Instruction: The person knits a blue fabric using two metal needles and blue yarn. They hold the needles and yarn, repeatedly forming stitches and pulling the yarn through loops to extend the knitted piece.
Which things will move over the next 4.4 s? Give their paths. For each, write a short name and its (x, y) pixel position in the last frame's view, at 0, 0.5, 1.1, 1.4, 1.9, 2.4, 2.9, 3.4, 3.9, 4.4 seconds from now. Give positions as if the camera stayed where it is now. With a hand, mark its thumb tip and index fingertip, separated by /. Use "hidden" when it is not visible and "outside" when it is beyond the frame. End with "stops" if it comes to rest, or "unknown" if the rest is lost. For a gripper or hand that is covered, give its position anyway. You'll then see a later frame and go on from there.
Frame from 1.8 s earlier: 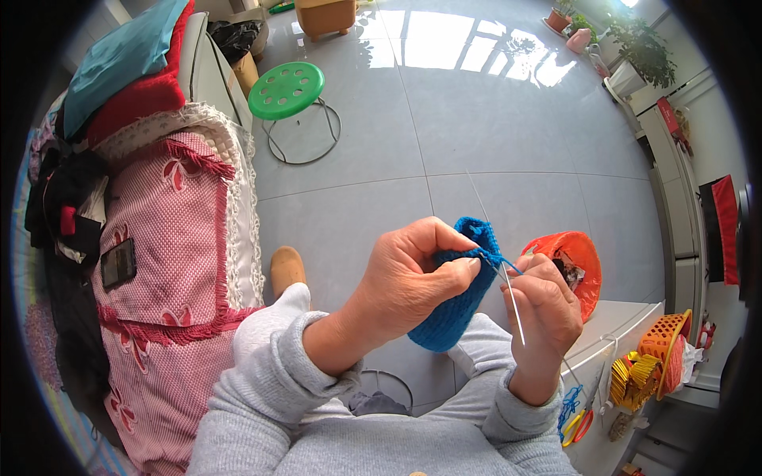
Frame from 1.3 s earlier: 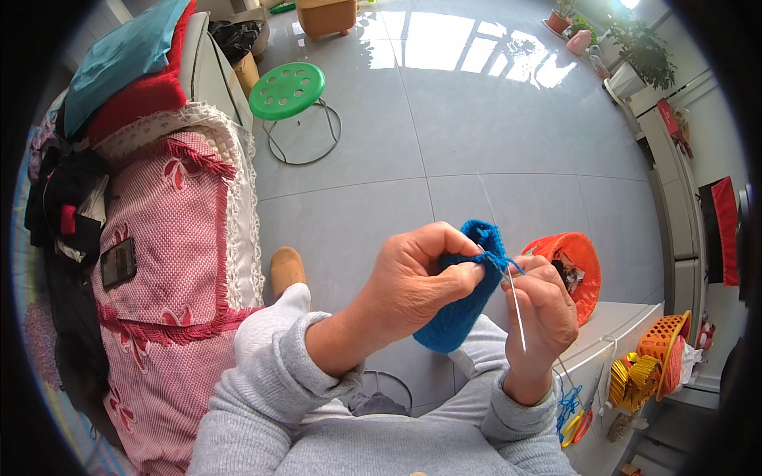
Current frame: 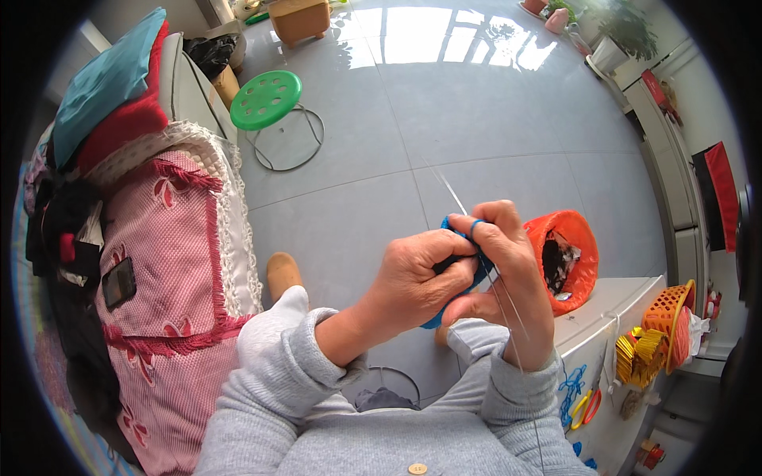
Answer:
blue knitted fabric: (452, 271) (436, 236) (443, 236) (429, 305) (428, 302) (426, 296) (433, 301) (426, 305) (429, 301) (428, 296)
metal knitting needle: (476, 244) (461, 224) (475, 241) (481, 258) (480, 259) (471, 247) (479, 247) (474, 250) (474, 246) (475, 244)
metal knitting needle: (514, 324) (512, 322) (536, 293) (542, 276) (528, 273) (520, 283) (544, 292) (549, 286) stops
blue yarn strand: (474, 226) (482, 243) (490, 249) (491, 255) (484, 250) (482, 245) hidden hidden hidden hidden
left hand: (467, 261)/(475, 259) (439, 238)/(442, 226) (441, 256)/(449, 247) (447, 267)/(455, 262) (453, 272)/(463, 259) (444, 267)/(451, 247) (436, 254)/(442, 247) stops
right hand: (442, 327)/(461, 229) (465, 263)/(475, 250) (492, 278)/(493, 263) (512, 274)/(498, 270) (505, 273)/(490, 268) (476, 276)/(482, 260) (489, 269)/(490, 263) (501, 271)/(488, 265) stops

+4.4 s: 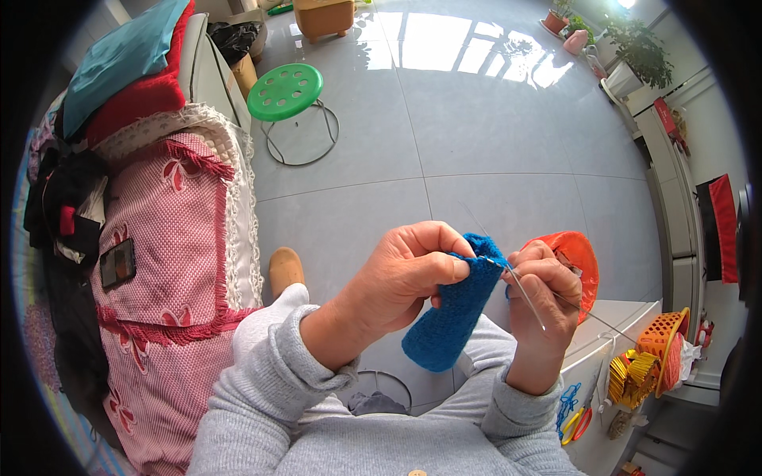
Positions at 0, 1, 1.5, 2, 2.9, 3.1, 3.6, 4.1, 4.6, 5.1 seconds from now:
blue knitted fabric: (454, 307) (452, 303) (454, 302) (457, 307) (464, 285) (467, 287) (461, 294) (460, 290) (465, 235) (478, 248)
metal knitting needle: (504, 259) (500, 262) (504, 260) (503, 262) (493, 248) (493, 248) (496, 252) (495, 251) (491, 236) (497, 250)
metal knitting needle: (569, 303) (563, 308) (567, 305) (568, 305) (545, 320) (534, 327) (549, 313) (550, 312) (520, 329) (507, 342)
blue yarn strand: hidden (508, 271) hidden hidden (503, 266) (503, 264) (505, 262) (505, 262) (506, 251) (507, 240)
left hand: (463, 262)/(468, 257) (465, 264)/(465, 258) (468, 262)/(470, 257) (468, 262)/(468, 259) (466, 261)/(460, 253) (467, 259)/(463, 252) (466, 251)/(463, 249) (466, 251)/(463, 252) (467, 261)/(469, 252) (473, 270)/(482, 267)
right hand: (523, 282)/(514, 278) (511, 289)/(509, 282) (520, 280)/(512, 274) (519, 283)/(512, 280) (494, 287)/(501, 280) (488, 283)/(499, 278) (494, 281)/(503, 272) (498, 280)/(503, 273) (479, 278)/(492, 273) (462, 305)/(513, 248)

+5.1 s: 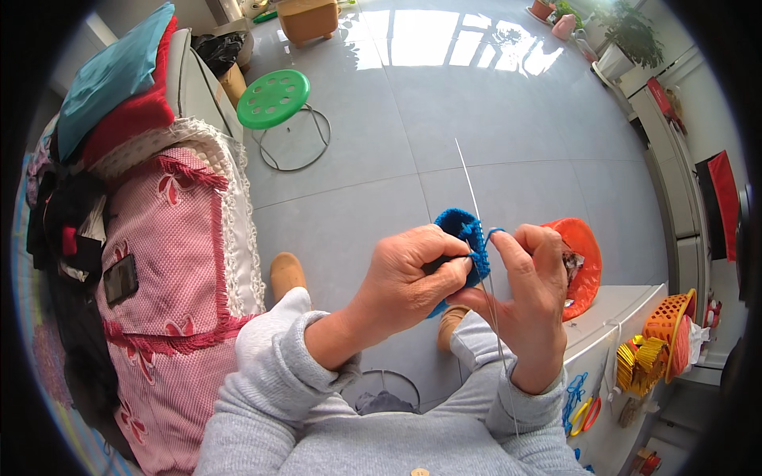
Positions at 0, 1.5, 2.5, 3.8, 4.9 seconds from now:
blue knitted fabric: (464, 242) (443, 234) (451, 251) (433, 299) (441, 293)
metal knitting needle: (483, 242) (465, 218) (477, 231) (485, 253) (478, 248)
metal knitting needle: (499, 336) (518, 314) (540, 298) (539, 269) (532, 289)
blue yarn strand: (493, 231) (494, 247) (493, 252) (491, 252) (488, 247)
left hand: (460, 264)/(470, 260) (444, 239)/(446, 221) (441, 250)/(449, 241) (448, 258)/(458, 251) (450, 248)/(457, 237)
right hand: (450, 300)/(500, 238) (456, 284)/(516, 255) (497, 278)/(499, 264) (517, 266)/(502, 262) (493, 277)/(489, 263)

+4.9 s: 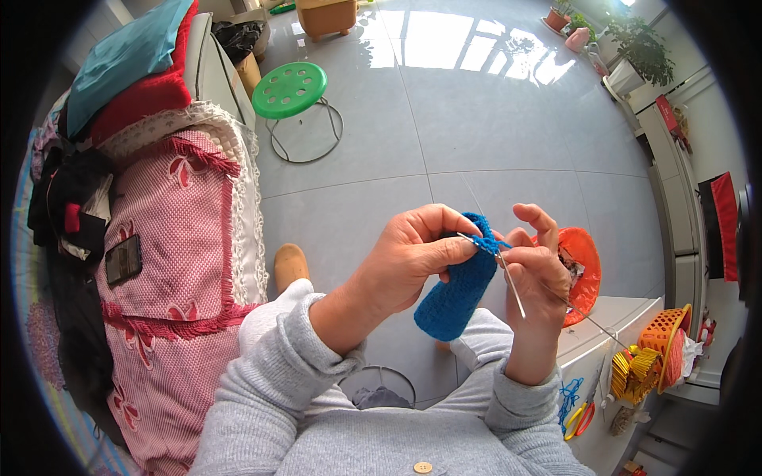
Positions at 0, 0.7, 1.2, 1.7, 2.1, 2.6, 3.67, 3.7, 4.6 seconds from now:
blue knitted fabric: (458, 287) (460, 290) (457, 294) (454, 290) (460, 274) (466, 273) (473, 252) (472, 251) (460, 282)
metal knitting needle: (495, 246) (497, 243) (501, 246) (497, 246) (492, 232) (490, 226) (491, 230) (490, 230) (505, 253)
metal knitting needle: (544, 287) (546, 293) (563, 288) (564, 293) (555, 305) (526, 316) (516, 325) (516, 324) (559, 293)
left hand: (470, 244)/(475, 235) (478, 254)/(477, 242) (464, 249)/(467, 243) (462, 246)/(464, 240) (463, 250)/(464, 242) (470, 247)/(472, 239) (471, 253)/(478, 249) (469, 249)/(474, 246) (465, 261)/(471, 255)
right hand: (509, 273)/(506, 260) (507, 267)/(506, 254) (527, 270)/(519, 260) (525, 275)/(519, 267) (510, 276)/(513, 270) (485, 279)/(500, 269) (465, 290)/(513, 244) (466, 287)/(514, 247) (520, 282)/(513, 268)

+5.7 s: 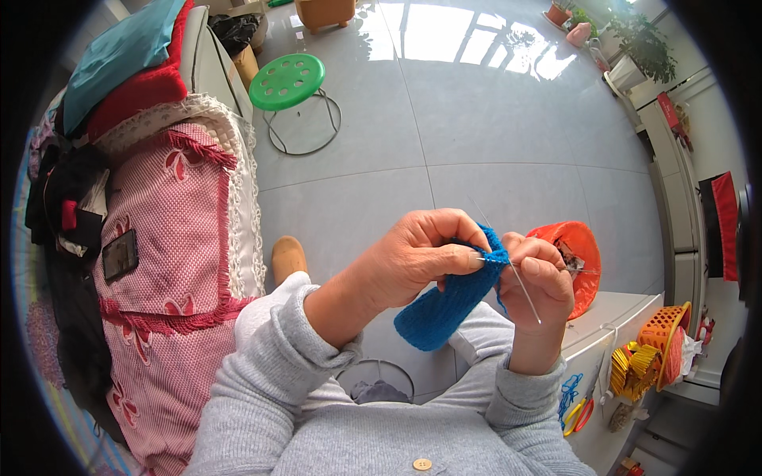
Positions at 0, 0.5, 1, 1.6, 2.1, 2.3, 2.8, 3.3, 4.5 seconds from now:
blue knitted fabric: (450, 299) (461, 280) (446, 299) (464, 297) (450, 297) (447, 296) (442, 297) (445, 286) (445, 286)
metal knitting needle: (506, 257) (506, 240) (489, 256) (505, 242) (487, 240) stops
metal knitting needle: (550, 273) (546, 278) (531, 298) (552, 291) (557, 291) (556, 291) (557, 287) (559, 290) (545, 295)
blue yarn strand: (499, 297) (500, 278) (500, 258) hidden hidden hidden hidden hidden hidden
left hand: (477, 255)/(483, 254) (474, 248)/(482, 235) (474, 267)/(475, 258) (470, 258)/(476, 245) (466, 253)/(468, 245) (461, 251)/(465, 246) (458, 253)/(461, 249) (454, 252)/(459, 244) (453, 231)/(453, 235)
right hand: (531, 265)/(514, 264) (518, 259)/(505, 260) (479, 291)/(487, 280) (520, 274)/(518, 270) (525, 276)/(514, 277) (523, 277)/(512, 275) (521, 278)/(511, 280) (518, 273)/(512, 277) (500, 271)/(504, 273)

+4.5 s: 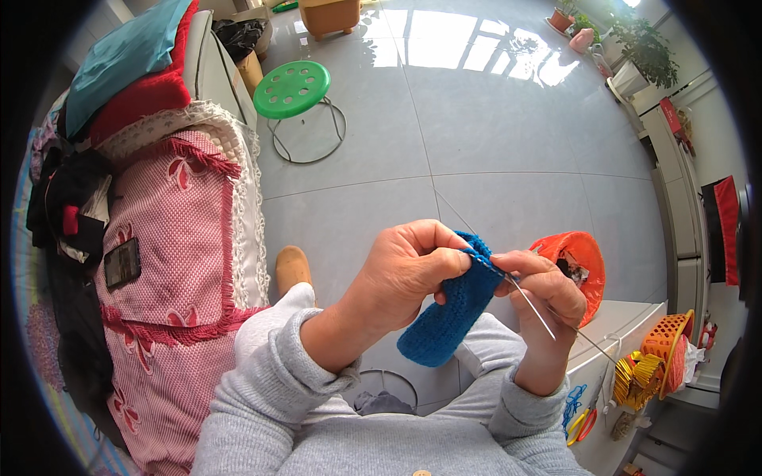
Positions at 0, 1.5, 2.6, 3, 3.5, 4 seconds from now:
blue knitted fabric: (455, 306) (456, 306) (459, 298) (465, 287) (473, 262) (472, 273)
metal knitting needle: (495, 261) (499, 258) (497, 253) (496, 248) (496, 238) (496, 244)
metal knitting needle: (555, 314) (552, 311) (546, 316) (530, 322) (520, 317) (535, 324)
left hand: (464, 251)/(464, 254) (470, 250)/(467, 252) (467, 255)/(465, 253) (467, 249)/(468, 248) (467, 247)/(465, 237) (465, 249)/(465, 242)
right hand: (511, 291)/(514, 293) (515, 286)/(514, 288) (503, 288)/(509, 290) (489, 290)/(504, 285) (490, 290)/(504, 289) (494, 294)/(507, 293)

